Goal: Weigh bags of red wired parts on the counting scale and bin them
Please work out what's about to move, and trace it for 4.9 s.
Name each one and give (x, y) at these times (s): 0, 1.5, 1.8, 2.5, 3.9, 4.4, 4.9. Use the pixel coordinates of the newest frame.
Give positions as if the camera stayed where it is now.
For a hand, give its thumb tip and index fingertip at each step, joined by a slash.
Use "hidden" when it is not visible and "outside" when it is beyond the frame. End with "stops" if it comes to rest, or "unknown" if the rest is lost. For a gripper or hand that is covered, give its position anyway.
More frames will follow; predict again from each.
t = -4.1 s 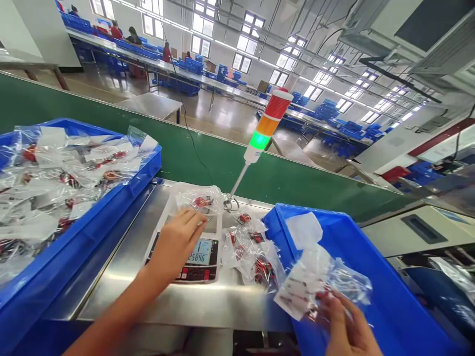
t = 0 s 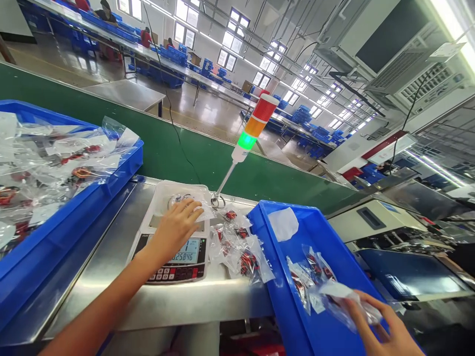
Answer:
clear bag of red parts with white label: (347, 305) (184, 201) (184, 201) (180, 169) hidden hidden hidden
clear bag of red parts with white label: hidden (303, 276) (304, 274) hidden (204, 199) (198, 198) (187, 204)
clear bag of red parts with white label: hidden hidden hidden hidden (288, 288) (273, 292) (258, 297)
left hand: (198, 219)/(204, 216) (162, 200)/(164, 196) (157, 196)/(159, 192) (159, 155)/(162, 152) (187, 196)/(191, 197) (233, 207)/(234, 193) (217, 190)/(221, 186)
right hand: (343, 295)/(348, 298) (297, 285)/(308, 276) (300, 287)/(312, 280) unknown

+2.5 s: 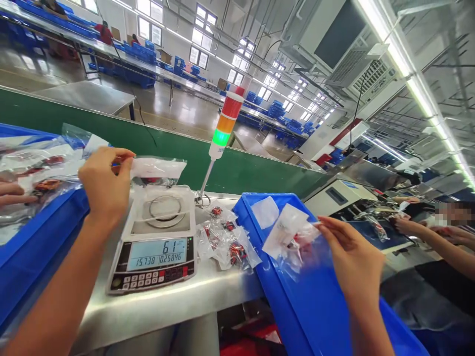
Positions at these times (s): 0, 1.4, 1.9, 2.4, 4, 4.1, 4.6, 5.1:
clear bag of red parts with white label: hidden (187, 199) (181, 199) (171, 206) (155, 214) stops
clear bag of red parts with white label: hidden (269, 267) (257, 273) (243, 280) (248, 314) (256, 334) (245, 317) (241, 288)
left hand: (130, 160)/(134, 156) (166, 197)/(171, 199) (215, 203)/(215, 189) (198, 189)/(202, 184) (187, 300)/(191, 301) (187, 300)/(190, 301) (233, 325)/(235, 302) (224, 297)/(242, 276)

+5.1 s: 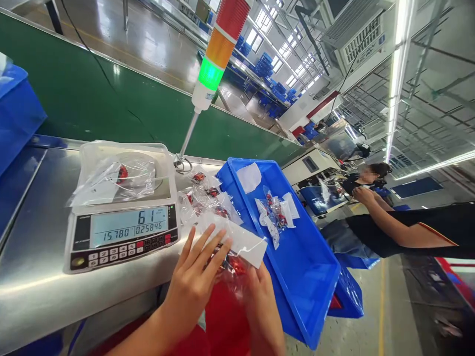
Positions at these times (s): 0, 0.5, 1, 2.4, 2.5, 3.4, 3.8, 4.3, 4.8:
clear bag of red parts with white label: (232, 251) (239, 239) (244, 239) (235, 241) (236, 241) (236, 237) (241, 240) (272, 238) (263, 233)
left hand: (214, 262)/(235, 242) (211, 247)/(214, 235) (208, 239)/(213, 250) (227, 250)/(227, 250) (227, 250)/(225, 251) (229, 244)/(227, 247) (232, 236)/(231, 237) (268, 250)/(265, 239) (262, 247)/(261, 235)
right hand: (244, 264)/(237, 245) (257, 244)/(256, 225) (258, 245)/(255, 240) (253, 244)/(252, 240) (252, 245)/(250, 240) (245, 248)/(246, 231) (251, 248)/(252, 244) (287, 249)/(291, 231) (264, 248)/(284, 223)

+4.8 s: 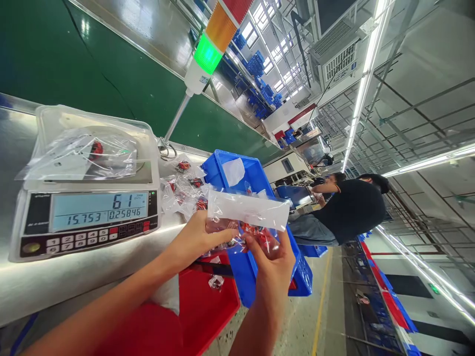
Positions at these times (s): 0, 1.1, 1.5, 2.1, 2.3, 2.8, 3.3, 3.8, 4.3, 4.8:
clear bag of red parts with white label: (246, 221) (240, 229) (238, 228) (235, 225) (238, 223) (252, 224) (248, 224) stops
left hand: (245, 232)/(244, 223) (250, 232)/(239, 218) (238, 218)/(232, 217) (234, 215)/(227, 213) (234, 209)/(229, 207) (237, 235)/(231, 234) (234, 245)/(229, 234) (235, 240)/(229, 240) (234, 244)/(230, 229) (233, 241)/(232, 235)
right hand: (246, 234)/(264, 214) (251, 236)/(242, 231) (260, 231)/(250, 221) (253, 229)/(255, 221) (247, 235)/(252, 221) (256, 239)/(271, 225) (256, 238)/(268, 225) (249, 239)/(256, 228) (250, 237)/(261, 223) (254, 237)/(264, 223)

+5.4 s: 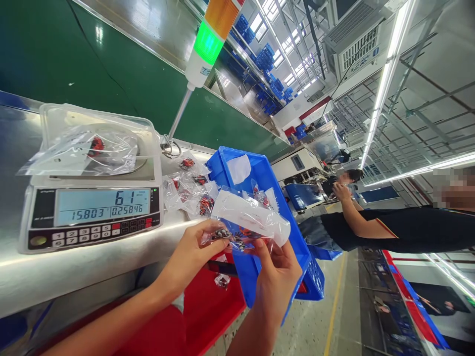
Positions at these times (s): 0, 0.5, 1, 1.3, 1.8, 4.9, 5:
clear bag of red parts with white label: (245, 223) (239, 223) (234, 221) (231, 217) (224, 223) (173, 288) (172, 292)
left hand: (233, 239)/(233, 238) (230, 239)/(225, 237) (233, 243)/(218, 214) (229, 232)/(212, 208) (225, 227)/(213, 215) (170, 282)/(162, 278) (168, 281)/(160, 267)
right hand: (254, 237)/(267, 223) (248, 237)/(258, 224) (240, 235)/(248, 224) (241, 237)/(242, 223) (233, 243)/(235, 223) unknown

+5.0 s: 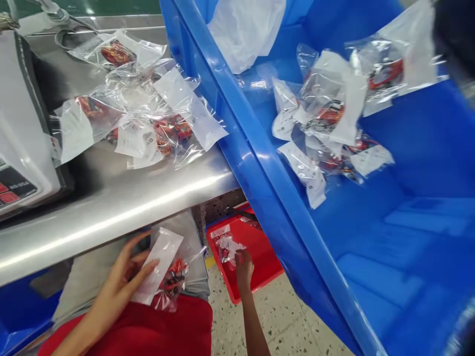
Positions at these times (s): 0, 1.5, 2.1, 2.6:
clear bag of red parts with white label: (165, 270) (135, 198) (135, 198) hidden
clear bag of red parts with white label: (229, 249) (210, 252) hidden hidden
left hand: (153, 260)/(154, 238) (114, 251)/(134, 206) unknown
right hand: (238, 245)/(237, 248) (241, 332)/(267, 313) unknown

